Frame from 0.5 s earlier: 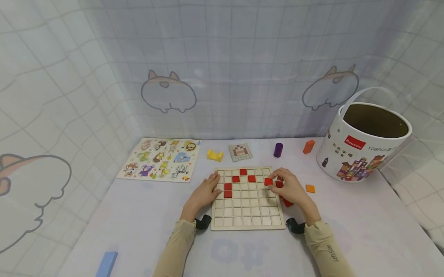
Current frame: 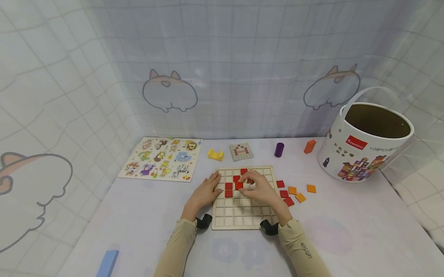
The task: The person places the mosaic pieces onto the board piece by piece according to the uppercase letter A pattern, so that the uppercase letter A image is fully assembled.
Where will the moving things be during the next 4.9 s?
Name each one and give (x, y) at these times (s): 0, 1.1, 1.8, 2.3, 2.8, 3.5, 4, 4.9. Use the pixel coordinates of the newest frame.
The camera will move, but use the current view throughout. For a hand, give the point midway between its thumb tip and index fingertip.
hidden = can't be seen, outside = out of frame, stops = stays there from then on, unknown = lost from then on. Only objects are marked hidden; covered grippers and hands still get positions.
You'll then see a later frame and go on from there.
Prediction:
red square mosaic tile: (239, 185) (229, 202) stops
red square mosaic tile: (280, 184) (280, 184) (280, 184) (280, 184) (280, 184) (282, 180) (276, 174) (261, 181)
right hand: (234, 188) (222, 204) (240, 188) (271, 177) (277, 184) (279, 182) (272, 176) (257, 183)

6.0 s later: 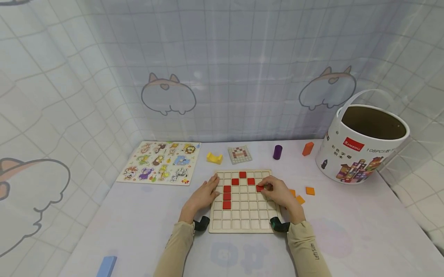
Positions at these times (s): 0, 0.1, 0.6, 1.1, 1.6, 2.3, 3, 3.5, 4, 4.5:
red square mosaic tile: (283, 197) (283, 197) (283, 197) (283, 197) (283, 197) (281, 193) (281, 191) (282, 188) (270, 188) (262, 186)
right hand: (255, 190) (256, 190) (275, 185) (279, 192) (278, 194) (277, 193) (275, 191) (277, 189) (266, 189) (257, 189)

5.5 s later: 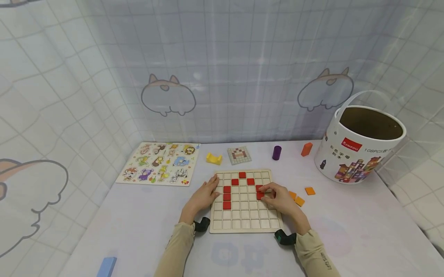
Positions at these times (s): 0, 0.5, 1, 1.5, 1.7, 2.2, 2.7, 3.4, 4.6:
red square mosaic tile: (285, 202) (285, 202) (285, 202) (285, 202) (285, 202) (284, 200) (283, 197) (284, 193) (259, 194)
right hand: (255, 197) (255, 197) (271, 186) (286, 190) (282, 198) (278, 201) (277, 200) (278, 194) (252, 197)

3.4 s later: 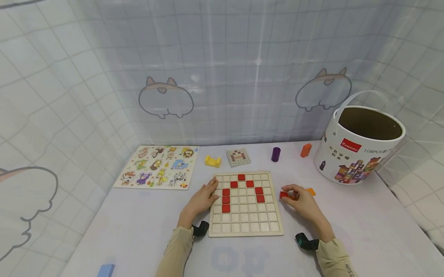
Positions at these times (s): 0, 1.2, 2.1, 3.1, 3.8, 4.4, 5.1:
red square mosaic tile: (284, 195) (259, 196) (261, 201) (261, 207) stops
right hand: (278, 196) (251, 199) (255, 205) (258, 206) (305, 187) (307, 192) (303, 190)

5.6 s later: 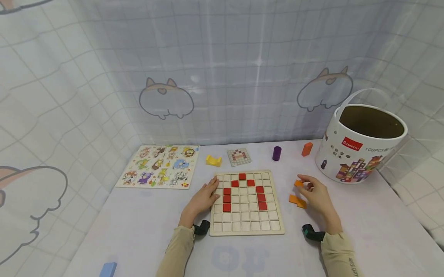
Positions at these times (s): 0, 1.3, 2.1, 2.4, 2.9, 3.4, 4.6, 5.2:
orange square mosaic tile: (299, 184) (254, 193) (253, 199) stops
right hand: (294, 184) (248, 194) (246, 200) (246, 201) (260, 190) (290, 186) (289, 196) (285, 192)

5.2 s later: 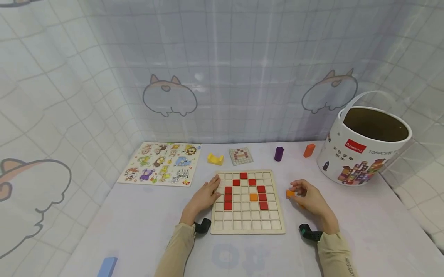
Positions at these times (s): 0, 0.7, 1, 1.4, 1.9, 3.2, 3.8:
orange square mosaic tile: (291, 194) (267, 183) (262, 184) (249, 190) (245, 196) stops
right hand: (287, 193) (263, 183) (257, 184) (243, 191) (239, 197) (279, 182) (298, 193)

